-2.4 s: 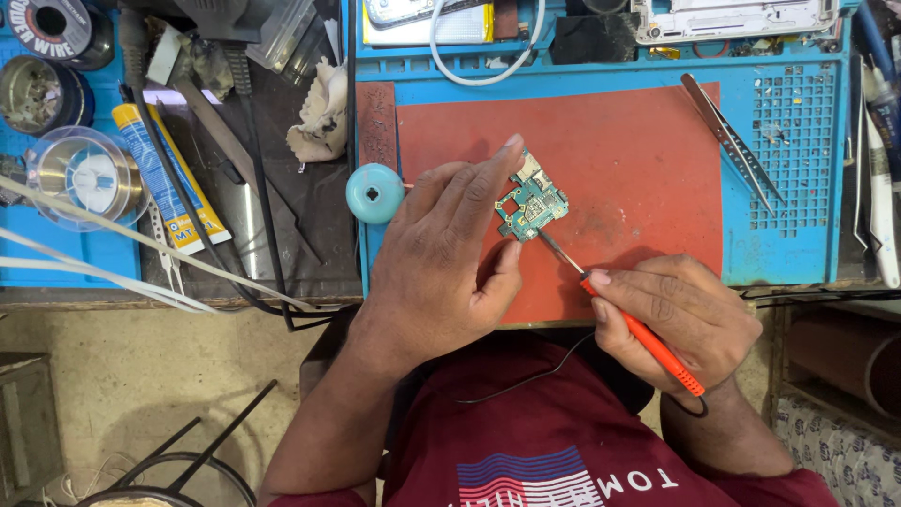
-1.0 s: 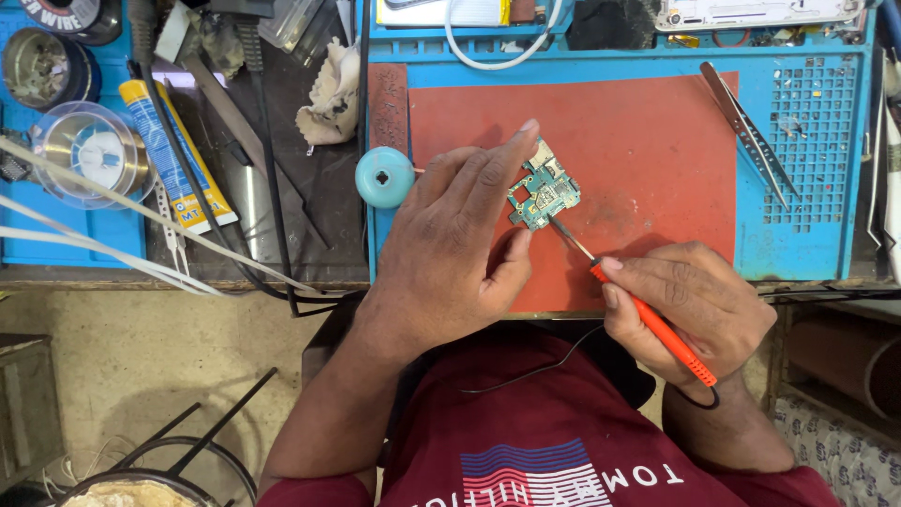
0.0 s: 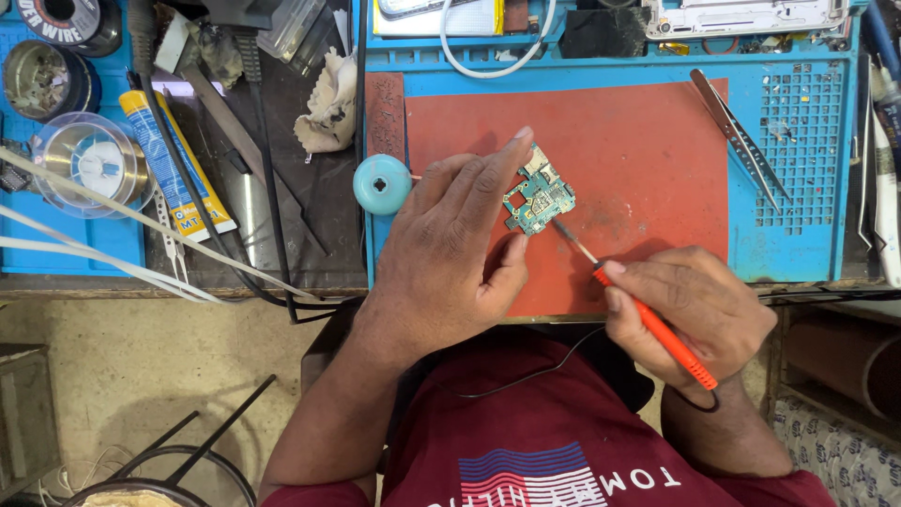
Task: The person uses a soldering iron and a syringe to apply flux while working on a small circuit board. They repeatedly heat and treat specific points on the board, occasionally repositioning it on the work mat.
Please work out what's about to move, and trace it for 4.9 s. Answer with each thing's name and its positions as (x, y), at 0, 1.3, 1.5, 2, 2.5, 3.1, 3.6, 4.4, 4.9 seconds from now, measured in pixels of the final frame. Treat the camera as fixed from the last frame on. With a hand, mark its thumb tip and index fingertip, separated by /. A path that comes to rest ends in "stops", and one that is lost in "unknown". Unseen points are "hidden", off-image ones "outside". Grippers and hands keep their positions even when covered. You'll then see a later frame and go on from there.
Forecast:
small green circuit board: (538, 196) (512, 189) (513, 183) (522, 207) (561, 225) (570, 221) (570, 222) (556, 207) (548, 217)
orange-handled soldering iron: (633, 304) (641, 240) (631, 225) (627, 223) (641, 276) (660, 295) (658, 293) (735, 205) (726, 219)
left hand: (520, 242)/(523, 131) (520, 227)/(506, 119) (506, 216)/(515, 117) (501, 245)/(518, 133) (558, 281)/(523, 153) (565, 287)/(523, 161) (569, 289)/(529, 161) (575, 259)/(540, 111) (540, 251)/(553, 129)
right hand: (613, 277)/(622, 259) (622, 219)/(623, 197) (606, 211)/(613, 182) (609, 200)/(600, 175) (599, 250)/(613, 221) (614, 252)/(624, 240) (608, 246)/(620, 236) (668, 193)/(679, 181) (646, 212)/(657, 198)

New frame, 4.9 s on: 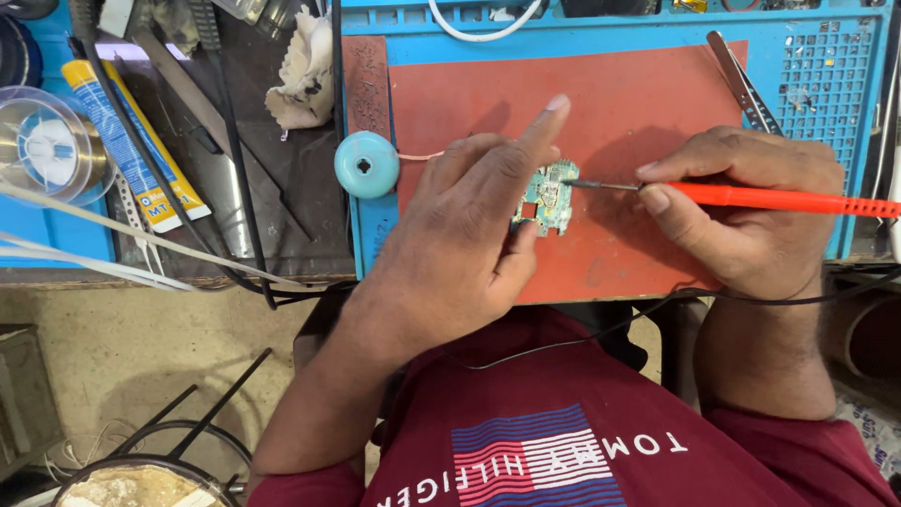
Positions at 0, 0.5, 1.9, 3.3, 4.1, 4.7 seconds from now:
orange-handled soldering iron: (732, 196) (728, 217) (713, 220) (723, 212) (721, 211) (687, 214)
left hand: (537, 231)/(553, 102) (524, 229)/(537, 116) (511, 233)/(539, 117) (513, 230)/(535, 121) (512, 230)/(540, 119) (509, 231)/(530, 122)
right hand: (648, 188)/(660, 173) (639, 202)/(653, 189) (624, 204)/(638, 193) (633, 198)/(648, 183) (630, 201)/(645, 187) (612, 211)/(624, 194)

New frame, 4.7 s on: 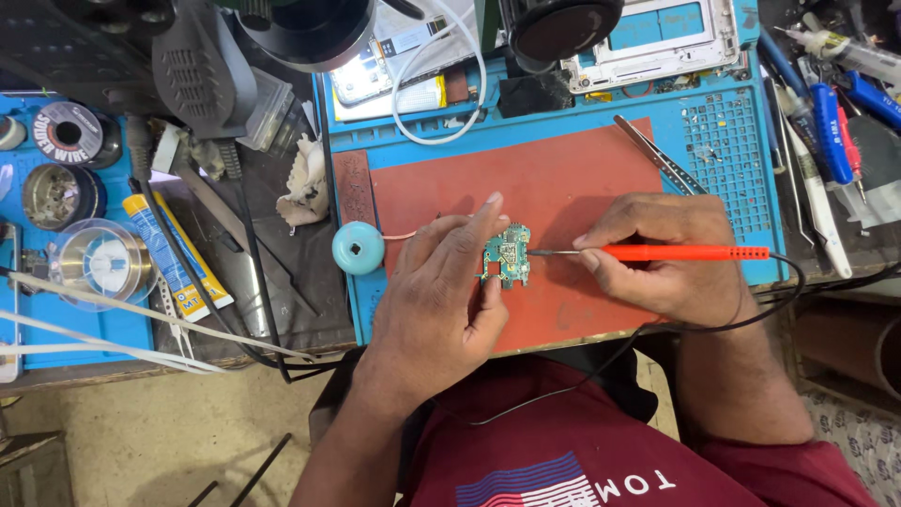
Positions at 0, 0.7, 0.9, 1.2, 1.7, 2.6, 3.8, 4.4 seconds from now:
small green circuit board: (507, 253) (504, 252) (505, 252) (504, 253) (493, 252) (484, 252) (493, 251) (495, 250)
orange-handled soldering iron: (649, 252) (638, 252) (638, 250) (634, 248) (608, 247) (591, 244) (610, 241) (615, 241)
left hand: (494, 286)/(493, 192) (491, 283)/(490, 192) (492, 283)/(490, 192) (490, 283)/(488, 194) (476, 284)/(476, 199) (467, 281)/(464, 195) (478, 282)/(483, 203) (480, 281)/(486, 202)
right hand: (583, 257)/(591, 242) (580, 255)/(584, 241) (580, 255)/(585, 239) (577, 253)/(581, 237) (558, 250)/(562, 241) (543, 253)/(546, 240) (560, 249)/(562, 236) (560, 247)/(563, 235)

